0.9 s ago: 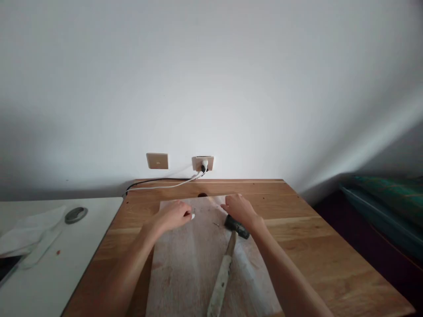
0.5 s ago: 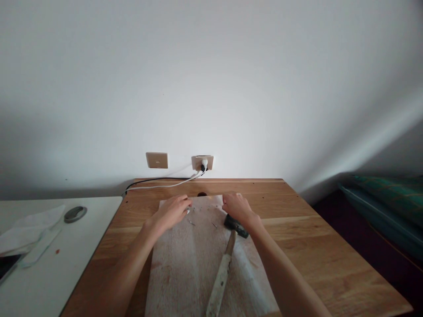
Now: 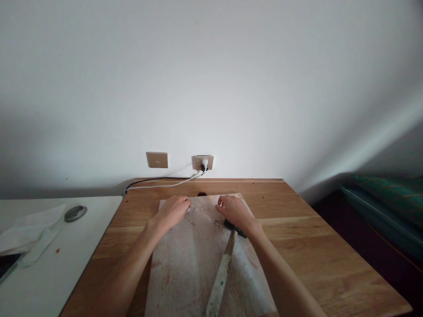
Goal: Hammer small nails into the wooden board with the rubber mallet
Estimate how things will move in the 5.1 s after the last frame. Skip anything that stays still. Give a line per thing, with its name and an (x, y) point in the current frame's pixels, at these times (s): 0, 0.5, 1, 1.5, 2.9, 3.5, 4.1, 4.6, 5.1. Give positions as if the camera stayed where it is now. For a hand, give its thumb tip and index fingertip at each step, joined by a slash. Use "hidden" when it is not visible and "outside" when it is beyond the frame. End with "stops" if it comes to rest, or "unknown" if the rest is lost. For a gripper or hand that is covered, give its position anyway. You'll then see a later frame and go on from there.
pale wooden board: (206, 247) (206, 247) (206, 247) (206, 247) (206, 247) (206, 247) (202, 247) (155, 261) (141, 267)
left hand: (185, 206)/(188, 211) (192, 211)/(194, 210) (191, 208)/(193, 208) (195, 215)/(193, 220) (187, 210)/(190, 212) (183, 215)/(187, 213) (157, 242)/(153, 233) (94, 254)/(95, 254) (63, 265)/(66, 263)
right hand: (216, 211)/(218, 203) (214, 210)/(215, 202) (208, 211)/(210, 203) (204, 211)/(205, 203) (197, 212)/(198, 204) (258, 257)/(254, 246) (269, 271)/(264, 258) (229, 286)/(222, 274) (216, 295)/(208, 277)

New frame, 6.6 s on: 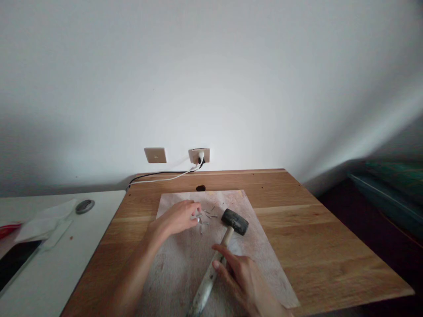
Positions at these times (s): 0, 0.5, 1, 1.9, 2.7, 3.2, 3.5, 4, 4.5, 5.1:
rubber mallet with black head and pale handle: (221, 250) (245, 256) (243, 250) (243, 240) (247, 239) (242, 240) (244, 239) (258, 239) (263, 244) (263, 245)
small metal nail: hidden hidden (191, 196) (191, 197) (191, 197) (190, 196) (192, 194) (223, 199) (232, 201) (233, 202)
left hand: (194, 220)/(199, 216) (196, 214)/(201, 215) (188, 198)/(190, 199) (189, 200)/(189, 201) (187, 200)/(188, 201) (186, 199)/(187, 201) (188, 196)/(191, 198) (218, 200)/(223, 202) (227, 201)/(233, 201) (228, 203)/(235, 202)
right hand: (214, 261)/(210, 256) (246, 264)/(243, 250) (253, 264)/(240, 261) (236, 248)/(242, 236) (238, 246)/(239, 240) (237, 248)/(239, 238) (239, 249)/(240, 239) (254, 249)/(251, 240) (264, 255)/(256, 241) (266, 257)/(258, 243)

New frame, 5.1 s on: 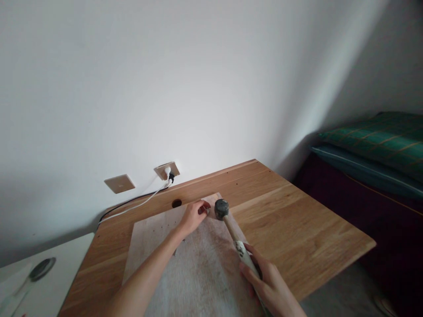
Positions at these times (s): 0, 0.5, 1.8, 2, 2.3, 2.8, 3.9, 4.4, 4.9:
rubber mallet with black head and pale handle: (241, 248) (241, 247) (231, 235) (230, 236) (229, 236) (229, 236) (230, 237) (231, 236) (242, 245)
left hand: (204, 212)/(210, 210) (205, 213)/(210, 209) (205, 214)/(210, 204) (206, 213)/(209, 204) (205, 214)/(210, 205) (206, 214)/(209, 207) (204, 214)/(210, 204) (205, 214)/(211, 204) (190, 225)/(197, 217)
right hand: (241, 262)/(239, 247) (239, 260)/(236, 252) (228, 243)/(227, 237) (226, 245)/(226, 237) (225, 246)/(225, 237) (226, 246)/(225, 239) (226, 247)/(227, 238) (227, 245)/(228, 241) (238, 256)/(240, 244)

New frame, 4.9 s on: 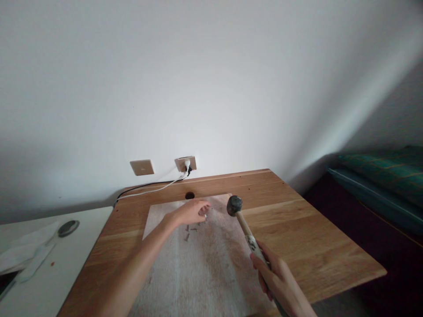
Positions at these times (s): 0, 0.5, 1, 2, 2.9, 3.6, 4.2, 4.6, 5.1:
rubber mallet with black head and pale handle: (252, 244) (252, 245) (253, 245) (253, 246) (253, 245) (241, 234) (233, 232) stops
small metal nail: hidden hidden (201, 215) (209, 206) stops
left hand: (203, 217)/(210, 210) (204, 219)/(211, 222) (196, 216)/(205, 211) (204, 209)/(208, 210) (210, 207)/(214, 210) (209, 210)/(215, 202) (207, 210)/(214, 200) stops
right hand: (250, 252)/(249, 243) (250, 255)/(247, 245) (251, 255)/(249, 246) (252, 255)/(250, 247) (251, 256)/(249, 248) (236, 238)/(235, 240) (230, 236)/(229, 239) stops

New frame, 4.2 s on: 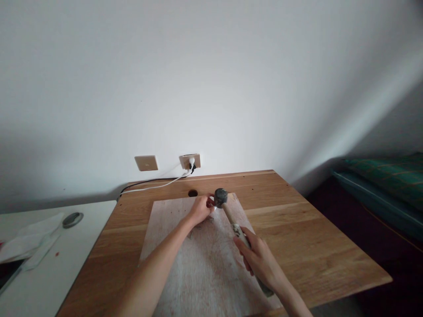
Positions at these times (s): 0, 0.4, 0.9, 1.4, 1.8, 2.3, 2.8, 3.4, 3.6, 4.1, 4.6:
rubber mallet with black head and pale handle: (238, 232) (237, 232) (238, 232) (238, 229) (233, 211) (233, 206) (232, 209) (233, 208) (232, 208) (238, 213) (241, 219)
pale wooden board: (200, 247) (200, 247) (200, 247) (200, 247) (199, 233) stops
small metal nail: (215, 206) (215, 207) (215, 206) (213, 206) (211, 195) (212, 195) (210, 195) (210, 195) (210, 196) hidden hidden
left hand: (211, 209)/(218, 199) (211, 209)/(218, 200) (211, 209)/(218, 198) (210, 207)/(217, 198) (208, 198)/(213, 187) (208, 197)/(212, 185) (208, 197)/(212, 185) (207, 197)/(213, 189) (207, 197)/(213, 190) (205, 207)/(211, 200) (202, 193)/(206, 192)
right hand: (234, 236)/(233, 239) (234, 237)/(232, 239) (233, 236)/(234, 240) (235, 231)/(237, 237) (230, 212)/(230, 215) (228, 205)/(230, 210) (226, 207)/(228, 212) (227, 207)/(227, 212) (226, 207)/(226, 211) (233, 214)/(234, 218) (236, 219)/(239, 225)

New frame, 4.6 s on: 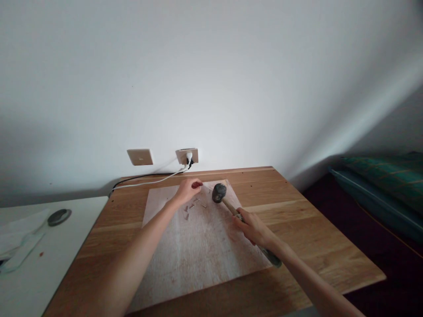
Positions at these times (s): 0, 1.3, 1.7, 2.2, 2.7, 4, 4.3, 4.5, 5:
rubber mallet with black head and pale handle: (239, 217) (224, 204) (222, 206) (222, 206) (222, 206) (229, 215) stops
left hand: (199, 189)/(203, 188) (198, 195)/(203, 186) (198, 195)/(203, 185) (197, 195)/(203, 185) (197, 195)/(203, 185) (190, 206)/(201, 202) (190, 208)/(199, 204) (200, 207)/(203, 211) (189, 189)/(192, 187)
right hand: (234, 217)/(237, 223) (219, 204)/(222, 209) (218, 206)/(220, 211) (217, 206)/(220, 211) (218, 206)/(220, 211) (224, 215)/(229, 222) stops

